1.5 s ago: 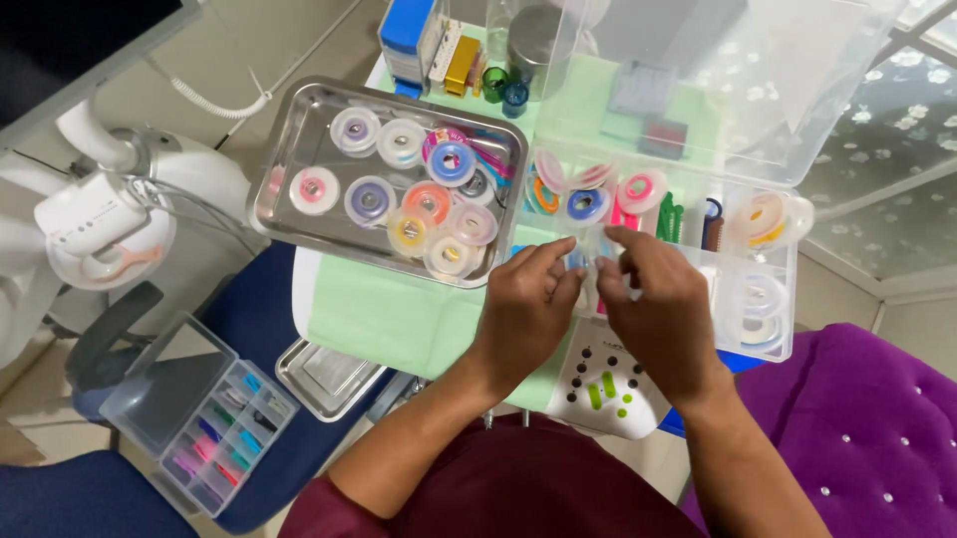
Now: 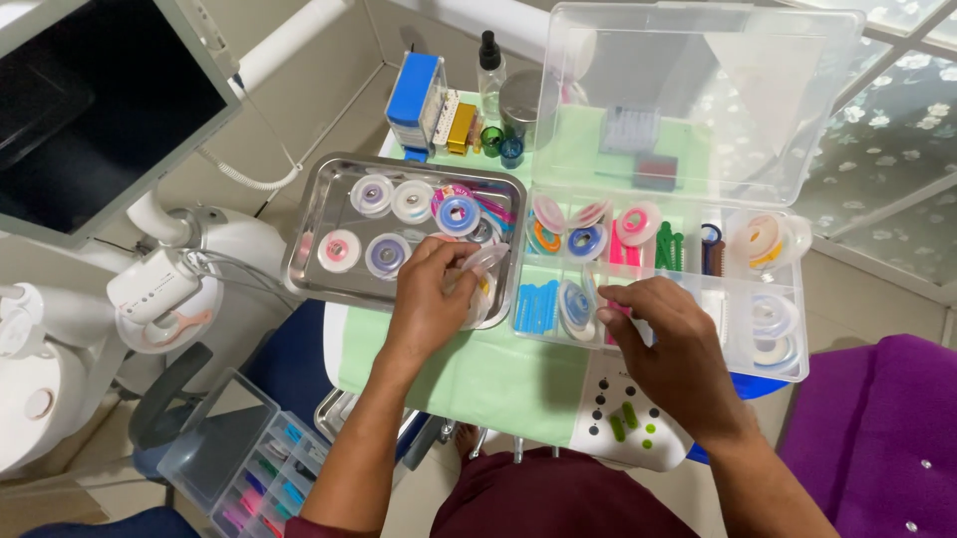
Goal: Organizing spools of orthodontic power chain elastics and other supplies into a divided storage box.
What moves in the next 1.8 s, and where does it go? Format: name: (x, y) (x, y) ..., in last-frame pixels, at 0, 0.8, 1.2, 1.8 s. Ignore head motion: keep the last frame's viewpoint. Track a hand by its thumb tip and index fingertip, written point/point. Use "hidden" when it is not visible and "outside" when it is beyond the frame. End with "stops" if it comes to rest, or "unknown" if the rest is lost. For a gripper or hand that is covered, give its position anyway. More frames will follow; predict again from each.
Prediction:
translucent white power chain spool: (480, 262) (567, 298) (571, 298) (575, 292)
left hand: (480, 273)/(476, 247) (562, 313)/(559, 280) (563, 315)/(563, 281) (568, 312)/(575, 276)
right hand: (602, 314)/(604, 295) (581, 299)/(607, 276) stops

